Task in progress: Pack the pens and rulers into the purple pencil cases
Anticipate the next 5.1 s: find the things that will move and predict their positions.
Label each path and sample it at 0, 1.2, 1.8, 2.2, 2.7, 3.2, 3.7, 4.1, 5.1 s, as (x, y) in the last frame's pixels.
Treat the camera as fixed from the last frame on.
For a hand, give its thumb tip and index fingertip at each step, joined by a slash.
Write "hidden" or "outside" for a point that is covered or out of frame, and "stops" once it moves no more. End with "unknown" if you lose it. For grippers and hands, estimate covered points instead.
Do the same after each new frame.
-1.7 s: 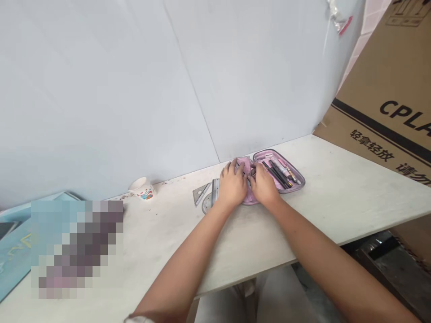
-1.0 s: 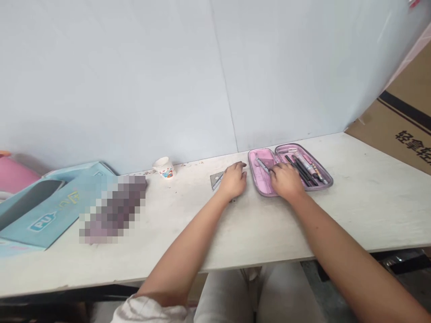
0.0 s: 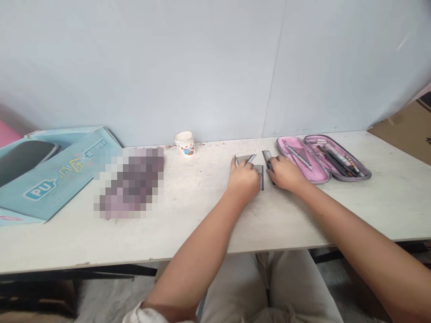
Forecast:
purple pencil case: (323, 158) (331, 152) (332, 155) (328, 158) (328, 158) (332, 153) (329, 150) (330, 155) (318, 159)
clear straight ruler: (268, 161) (295, 147) (298, 151) (302, 161) stops
clear protractor: (259, 178) (254, 173) (257, 181) (255, 179) (254, 176) (302, 144) (295, 146) (297, 153) (298, 161)
left hand: (260, 176)/(257, 176) (307, 173)/(307, 155) (271, 163)/(268, 152) (257, 194)/(250, 175) (259, 196)/(253, 175) (304, 165)/(297, 150) (298, 164)/(295, 157) (248, 147)/(245, 148) (248, 170)/(248, 158)
right hand: (268, 170)/(269, 163) (308, 158)/(300, 152) (308, 156)/(302, 151) (280, 144)/(267, 149) (256, 176)/(254, 159) (305, 150)/(301, 140) (300, 158)/(291, 157) (303, 154)/(292, 151) (249, 159)/(246, 156)

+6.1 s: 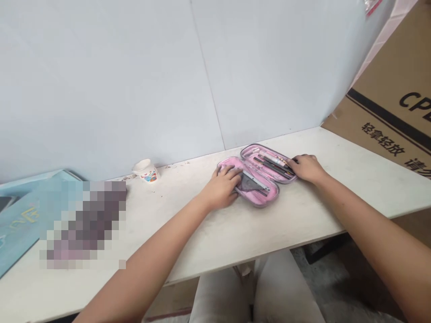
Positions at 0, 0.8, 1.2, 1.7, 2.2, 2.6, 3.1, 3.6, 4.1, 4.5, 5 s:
purple pencil case: (259, 174) (215, 181) (189, 182) (208, 180) (225, 185) (223, 192) (208, 192) (202, 187) (264, 155) (262, 165) (157, 223)
left hand: (237, 195)/(242, 185) (222, 175)/(221, 164) (181, 169)/(184, 165) (211, 175)/(206, 169) (242, 183)/(232, 174) (227, 179)/(227, 182) (183, 182)/(195, 180) (163, 168)/(183, 159) (236, 117)/(252, 117) (258, 179)/(242, 162) (138, 232)/(143, 218)
right hand: (286, 160)/(289, 167) (253, 159)/(245, 165) (213, 190)/(218, 181) (246, 186)/(252, 187) (259, 162)/(268, 167) (229, 173)/(233, 176) (220, 173)/(226, 172) (216, 184)/(220, 166) (275, 159)/(278, 146) (275, 166)/(274, 160) (164, 219)/(175, 207)

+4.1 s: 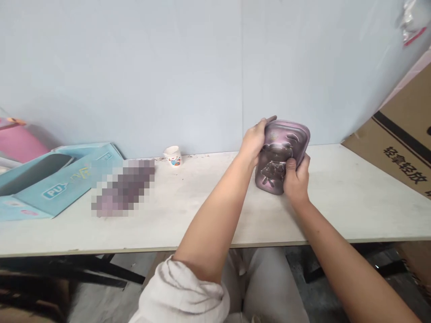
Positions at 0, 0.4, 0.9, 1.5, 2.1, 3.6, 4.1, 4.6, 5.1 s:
purple pencil case: (281, 156) (277, 167) (181, 196) (161, 186) (162, 178) stops
purple pencil case: (125, 188) (125, 188) (125, 188) (128, 195) (103, 217) (253, 168) (251, 180) (253, 148) (227, 165)
stack of clear rulers: hidden hidden hidden hidden hidden hidden (245, 195) (247, 166) (208, 188)
pink highlighter: hidden hidden hidden hidden hidden hidden (260, 190) (252, 156) (241, 171)
bunch of dark pens and pencils: hidden hidden hidden hidden hidden hidden (265, 185) (251, 144) (226, 184)
left hand: (263, 119)/(276, 122) (272, 177)/(258, 161) (165, 200)/(168, 191) (128, 181)/(121, 183) (107, 202)/(122, 201) (261, 156)/(244, 154) (265, 175)/(250, 160) (257, 132)/(256, 126) (208, 166)/(203, 155)
right hand: (291, 160)/(296, 151) (289, 169)/(289, 164) (185, 195)/(194, 188) (132, 193)/(141, 188) (134, 168)/(131, 172) (260, 165)/(257, 154) (277, 183)/(277, 172) (260, 144)/(253, 126) (234, 166)/(230, 154)

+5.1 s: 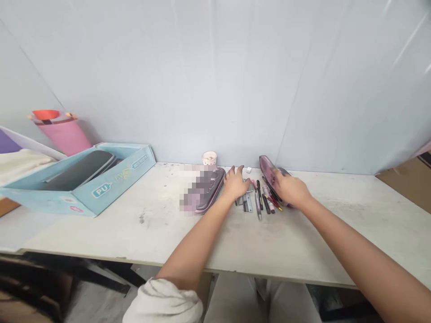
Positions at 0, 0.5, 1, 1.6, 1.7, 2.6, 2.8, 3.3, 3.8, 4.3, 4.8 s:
purple pencil case: (273, 181) (323, 154) (302, 167) (283, 160) (279, 157) (312, 192) (326, 204) (290, 182) stops
stack of clear rulers: (245, 201) (248, 189) stops
pink highlighter: (287, 190) (272, 202) (271, 200) (269, 198) (269, 198) (269, 198) (269, 198) (269, 198) (266, 162) (264, 170) (265, 173)
bunch of dark pens and pencils: (268, 200) (279, 201) (281, 200) (281, 200) (281, 200) (281, 200) (276, 198) (267, 196) (269, 193) (270, 189) (266, 189)
left hand: (250, 179)/(243, 166) (276, 182)/(278, 183) (280, 155)/(292, 157) (259, 155)/(270, 153) (254, 151)/(265, 150) (298, 167)/(292, 170) (271, 178)/(271, 176) (267, 184)/(264, 182) (260, 148)/(267, 156) (259, 158)/(260, 163) (252, 185)/(259, 181)
right hand: (279, 183)/(273, 170) (377, 168)/(380, 144) (339, 164)/(322, 170) (290, 187)/(289, 198) (296, 189)/(296, 204) (327, 180)/(328, 165) (328, 189)/(328, 181) (271, 211)/(273, 197) (270, 183)/(270, 180) (268, 202)/(274, 200) (262, 209)/(266, 206)

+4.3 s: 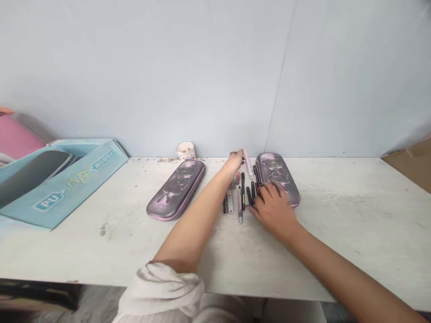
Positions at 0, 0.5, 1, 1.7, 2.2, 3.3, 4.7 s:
slim pale pink pen: (240, 205) (242, 198) (255, 207) (260, 202) (260, 186) (261, 192) (265, 188)
clear pen cap: hidden hidden hidden (236, 185) (245, 187) (243, 193) (232, 186)
left hand: (242, 149)/(245, 155) (234, 182)/(243, 175) (238, 185)/(243, 185) (223, 189)/(236, 186) (244, 192)/(246, 187) (242, 195)/(241, 200) (230, 187)/(230, 185)
right hand: (249, 205)/(257, 201) (243, 212)/(248, 207) (260, 220)/(262, 215) (271, 216)/(273, 216) (269, 187)/(270, 190) (272, 196)/(269, 189) (275, 191)/(271, 186)

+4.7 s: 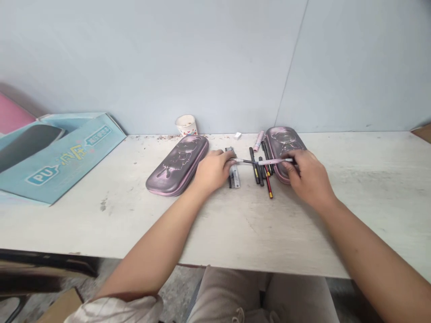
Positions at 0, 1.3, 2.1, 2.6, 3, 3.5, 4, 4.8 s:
purple pencil case: (177, 165) (177, 165) (177, 165) (174, 167) (173, 172) (197, 212) (263, 138) (313, 130)
purple pencil case: (288, 153) (288, 153) (289, 155) (268, 155) (289, 153) stops
slim pale pink pen: (275, 161) (264, 164) (243, 162) (229, 161) stops
bunch of dark pens and pencils: (263, 169) (263, 169) (261, 162) (239, 159) stops
left hand: (234, 161)/(235, 160) (247, 168)/(248, 166) (278, 192)/(275, 164) (199, 152)/(193, 139) (175, 157)/(173, 171) (192, 207)/(194, 199) (267, 141)/(249, 130) (284, 123)/(304, 124)
right hand: (287, 163)/(282, 159) (284, 164)/(284, 172) (300, 155)/(303, 148) (249, 164)/(249, 156) (178, 203)/(182, 191) (229, 177)/(213, 178) (339, 116)/(336, 127) (394, 160)/(354, 153)

